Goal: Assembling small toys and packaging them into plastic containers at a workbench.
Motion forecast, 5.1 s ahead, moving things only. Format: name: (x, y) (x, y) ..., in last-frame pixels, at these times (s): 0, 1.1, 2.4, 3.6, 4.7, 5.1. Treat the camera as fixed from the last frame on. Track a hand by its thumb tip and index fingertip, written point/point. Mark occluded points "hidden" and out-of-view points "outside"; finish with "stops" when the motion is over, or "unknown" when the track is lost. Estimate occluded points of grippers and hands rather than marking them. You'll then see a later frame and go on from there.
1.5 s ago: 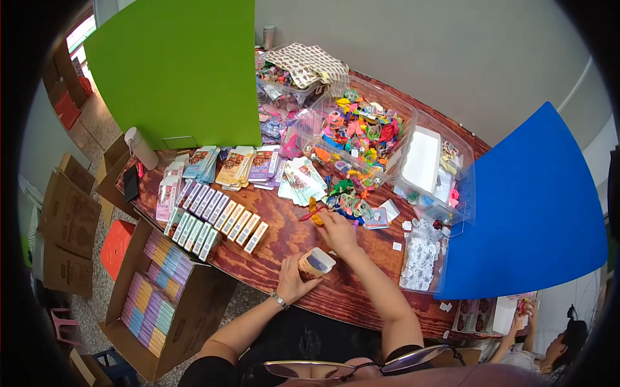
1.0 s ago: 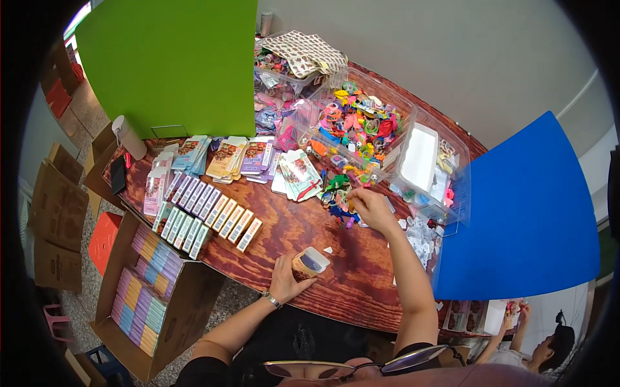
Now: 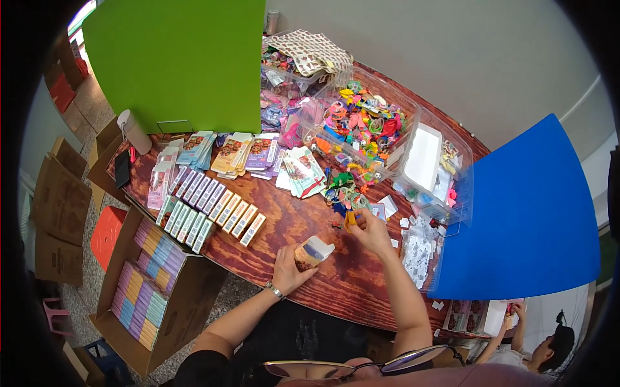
small orange carton: (312, 253) (330, 265) (329, 268) (342, 253) hidden hidden
small clear plastic tray: (450, 158) (450, 158) (450, 158) (450, 158) (447, 155) (468, 155)
left hand: (315, 270)/(300, 244) (331, 282)/(324, 251) (330, 284)/(324, 255) (342, 269)/(339, 240) (309, 281)/(302, 265) (331, 270)/(326, 253)
right hand: (350, 226)/(354, 216) (416, 244)/(417, 238) (416, 247)/(418, 244) (407, 218)/(411, 206) (440, 160)/(445, 147) (450, 173)/(452, 172)

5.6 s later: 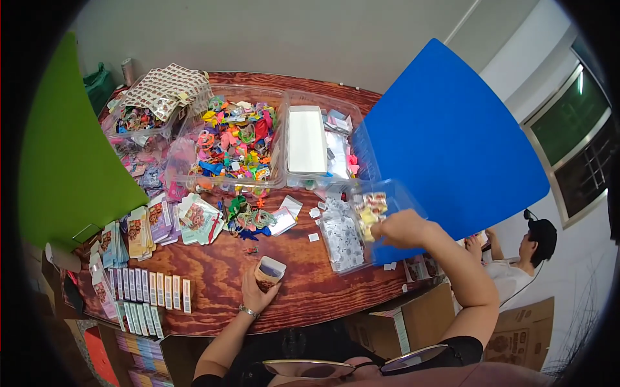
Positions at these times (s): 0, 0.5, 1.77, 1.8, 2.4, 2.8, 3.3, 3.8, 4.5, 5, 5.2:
small orange carton: (268, 272) (272, 271) (272, 276) (272, 276) (265, 276) (264, 275) (264, 274) (266, 274) (280, 292) (284, 296) (284, 295)
small clear plastic tray: (384, 210) (376, 230) (353, 120) (351, 119) (340, 123) stops
left hand: (277, 284)/(256, 264) (280, 284)/(258, 263) (281, 288)/(261, 266) (280, 288)/(260, 266) (273, 288)/(254, 266) (272, 286)/(253, 266) (273, 286)/(252, 265) (274, 285)/(255, 265) (289, 294)/(270, 276) (294, 300)/(272, 282) (294, 299)/(272, 280)
right hand: (384, 238)/(380, 236) (372, 270)/(369, 268) (365, 145)/(361, 141) (361, 143)/(358, 138) (337, 253)/(333, 236) (349, 240)/(347, 222) (333, 253)/(331, 242) (341, 243)/(339, 237) (344, 244)/(344, 241) (347, 244)/(346, 241) (350, 244)/(349, 238)

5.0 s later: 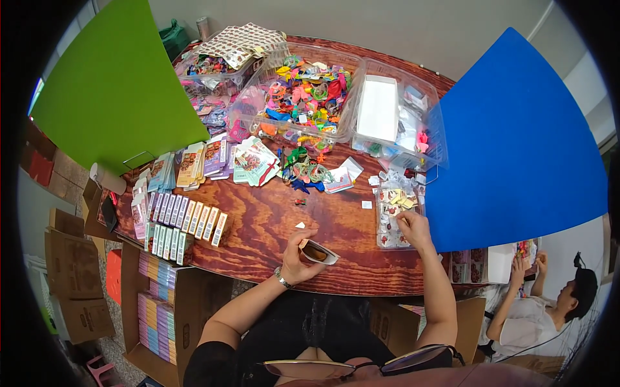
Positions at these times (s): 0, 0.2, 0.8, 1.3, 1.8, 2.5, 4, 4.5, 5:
small orange carton: (318, 253) (319, 251) (315, 233) (315, 232) (311, 243) (307, 242) (230, 222) (230, 227) (227, 230)
left hand: (327, 260)/(311, 233) (327, 260)/(311, 232) (328, 250)/(308, 220) (320, 250)/(302, 223) (304, 252)/(303, 241) (305, 251)/(301, 239) (237, 231)/(236, 216) (242, 246)/(228, 221) (216, 219)/(199, 198)
right hand: (398, 221)/(399, 217) (402, 221)/(403, 215) (329, 236)/(325, 229) (324, 244)/(324, 232) (322, 249)/(319, 243) (315, 248)/(313, 241) (252, 250)/(246, 235) (247, 249)/(242, 229) (249, 240)/(248, 220)

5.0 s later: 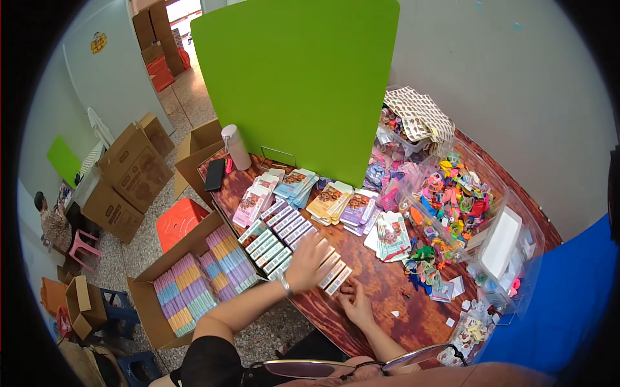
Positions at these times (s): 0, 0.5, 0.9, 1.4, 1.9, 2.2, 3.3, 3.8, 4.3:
stack of flat blue cartons: hidden (301, 180) (301, 176) (299, 175) (298, 174) (299, 175) (297, 169) (298, 170) (283, 161)
left hand: (332, 265)/(331, 239) (307, 201)/(289, 180) (306, 198)/(287, 180) (304, 201)/(288, 179) (301, 199)/(286, 179) (302, 198)/(288, 179) (307, 201)/(294, 180) (306, 202)/(293, 181) (280, 179)/(289, 151)

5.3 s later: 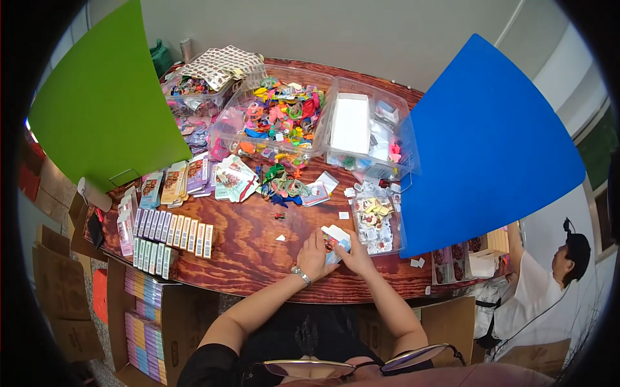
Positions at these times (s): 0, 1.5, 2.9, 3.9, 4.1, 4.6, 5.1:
stack of flat blue cartons: (335, 242) (321, 240) (321, 240) (321, 240) (321, 240) (321, 239) (326, 238)
small blue carton: hidden (281, 246) (284, 247) (249, 270) (283, 243) (268, 257) (282, 267)
left hand: (337, 267)/(318, 230) (285, 262)/(275, 241) (287, 271)/(275, 239) (281, 273)/(277, 239) (281, 268)/(253, 232) (290, 274)/(265, 242) (296, 282)/(280, 248)
right hand: (336, 246)/(343, 232) (284, 265)/(284, 252) (295, 256)/(293, 247) (289, 263)/(291, 243) (298, 245)/(293, 234) (298, 270)/(293, 251) (370, 228)/(373, 220)

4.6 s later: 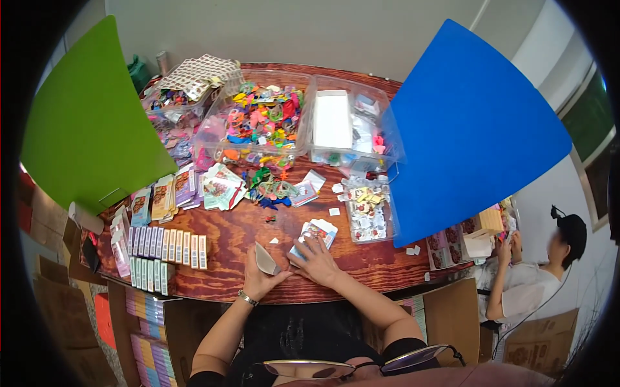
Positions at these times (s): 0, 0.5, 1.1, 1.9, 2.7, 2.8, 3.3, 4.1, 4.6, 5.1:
small blue carton: (265, 260) (280, 269) (281, 266) (279, 263) (276, 249) (277, 252) (272, 251) (263, 248) stops
shiny card packet: (302, 193) (302, 193) (302, 193) (302, 194) (277, 242) (275, 246) hidden hidden hidden hidden
dark blue plastic toy: hidden hidden hidden hidden (276, 202) (276, 202) (276, 202) (276, 214) (297, 233) (280, 237)
left hand: (289, 275)/(261, 245) (296, 283)/(276, 250) (296, 280)/(276, 252) (293, 277)/(273, 256) (291, 260)/(266, 248) (290, 261)/(265, 250) (282, 263)/(258, 247) (274, 262)/(249, 248) stops
right hand: (296, 270)/(289, 252) (364, 221)/(366, 213) (370, 224)/(373, 216) (305, 195)/(317, 186) (301, 237)/(294, 230) (296, 242)/(288, 235) (279, 240)/(273, 232) (289, 216)/(282, 203) (307, 226)/(303, 222) (300, 232)/(294, 227)

